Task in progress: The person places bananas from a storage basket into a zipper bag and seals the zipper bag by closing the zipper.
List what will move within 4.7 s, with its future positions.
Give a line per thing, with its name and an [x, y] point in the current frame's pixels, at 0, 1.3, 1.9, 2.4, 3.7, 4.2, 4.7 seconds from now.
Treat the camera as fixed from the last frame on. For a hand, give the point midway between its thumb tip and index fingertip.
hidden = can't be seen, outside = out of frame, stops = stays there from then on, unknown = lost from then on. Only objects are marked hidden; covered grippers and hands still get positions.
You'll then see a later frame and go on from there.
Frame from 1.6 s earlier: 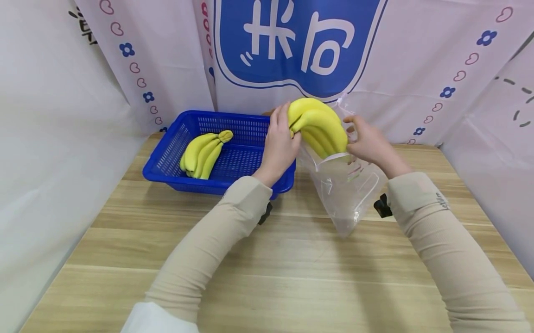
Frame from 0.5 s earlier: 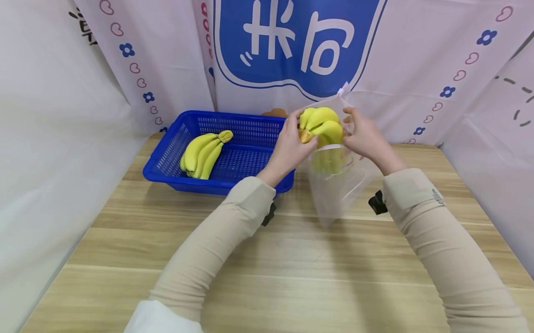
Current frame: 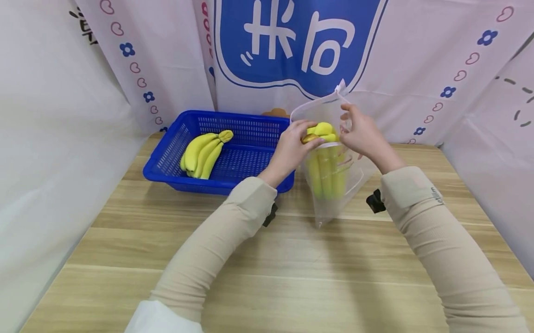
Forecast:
bunch of yellow bananas: [325, 160] [334, 181] stops
bunch of yellow bananas: [202, 154] [201, 153] [207, 150] [206, 150] [214, 150] stops
left hand: [313, 132] [218, 130] [191, 147] [188, 152] [197, 150] [193, 146] [192, 145]
right hand: [334, 118] [345, 121] [345, 124] stops

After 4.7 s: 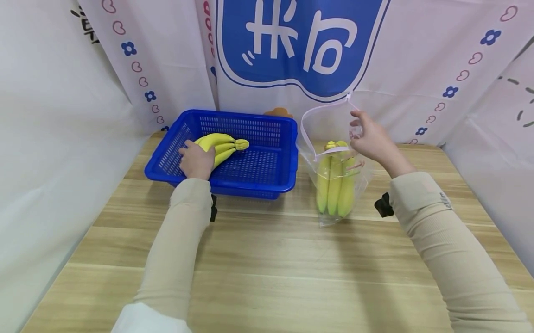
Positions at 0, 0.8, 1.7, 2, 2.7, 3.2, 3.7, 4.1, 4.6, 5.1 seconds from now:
bunch of yellow bananas: [215, 148] [218, 121] [247, 96] [258, 89] [289, 92] [308, 102] [321, 116] [326, 120] stops
left hand: [193, 145] [197, 126] [225, 107] [237, 104] [266, 108] [287, 116] [305, 129] [304, 129] [302, 124] [304, 124]

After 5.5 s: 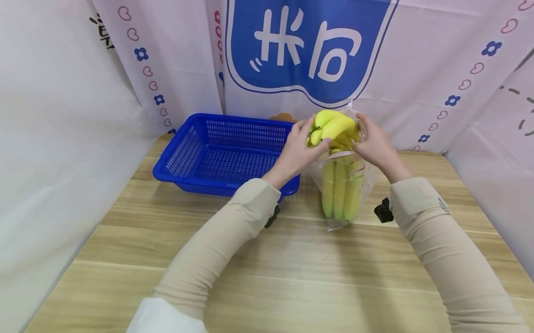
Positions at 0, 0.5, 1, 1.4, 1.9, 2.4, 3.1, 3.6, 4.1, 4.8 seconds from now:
bunch of yellow bananas: [335, 129] [335, 128] [336, 128] [337, 127] [336, 129] [338, 131] [337, 127] [338, 128] [341, 138] [344, 149]
clear plastic zipper bag: [340, 171] [340, 169] [338, 163] [338, 163] [339, 164] [337, 163] [338, 160] [338, 160] [340, 165] [341, 171]
left hand: [314, 127] [319, 121] [323, 131] [327, 130] [322, 134] [327, 135] [326, 129] [329, 129] [332, 140] [314, 141]
right hand: [349, 129] [350, 128] [350, 124] [349, 123] [346, 123] [348, 125] [343, 124] [342, 124] [348, 119] [358, 116]

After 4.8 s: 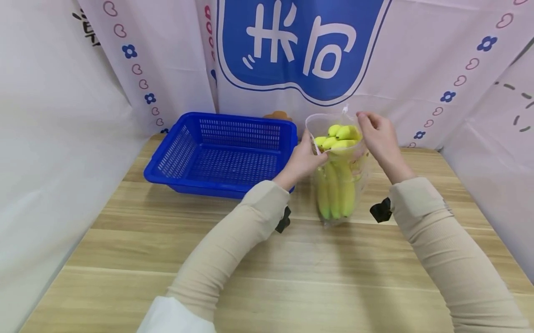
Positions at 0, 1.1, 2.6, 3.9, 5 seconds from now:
bunch of yellow bananas: [335, 190] [330, 202] [325, 180] [325, 183] [333, 185]
bunch of yellow bananas: [340, 148] [357, 166] [361, 163] [355, 168] [354, 171]
clear plastic zipper bag: [336, 170] [346, 177] [346, 165] [340, 165] [341, 166]
left hand: [309, 139] [316, 147] [289, 134] [350, 120] [359, 131]
right hand: [354, 113] [377, 119] [397, 126] [371, 119] [365, 125]

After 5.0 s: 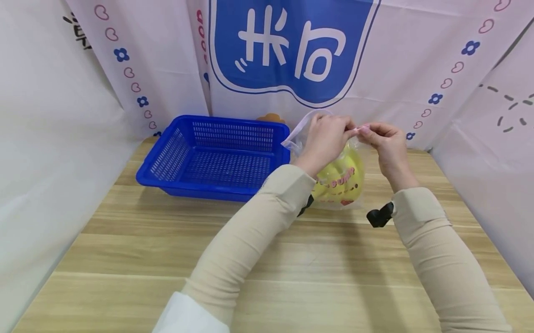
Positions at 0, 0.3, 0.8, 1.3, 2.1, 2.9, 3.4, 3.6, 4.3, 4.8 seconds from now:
bunch of yellow bananas: [324, 185] [324, 185] [319, 185] [319, 184] [316, 185] [314, 186] stops
left hand: [349, 132] [347, 133] [337, 136] [337, 135] [327, 141] [323, 141] [322, 144] [322, 144] [319, 144] [315, 144]
right hand: [354, 127] [356, 125] [364, 125] [343, 131] [355, 134] [331, 138] [332, 141] [333, 140] [336, 140] [337, 139]

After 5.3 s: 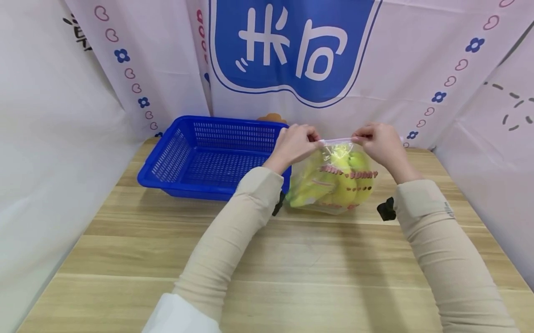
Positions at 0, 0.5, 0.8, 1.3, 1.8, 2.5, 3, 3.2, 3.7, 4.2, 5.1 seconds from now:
right hand: [345, 140] [349, 139] [351, 139] [356, 138] [359, 139] [360, 139] [360, 138] [360, 139] [362, 139] [363, 140] [386, 153]

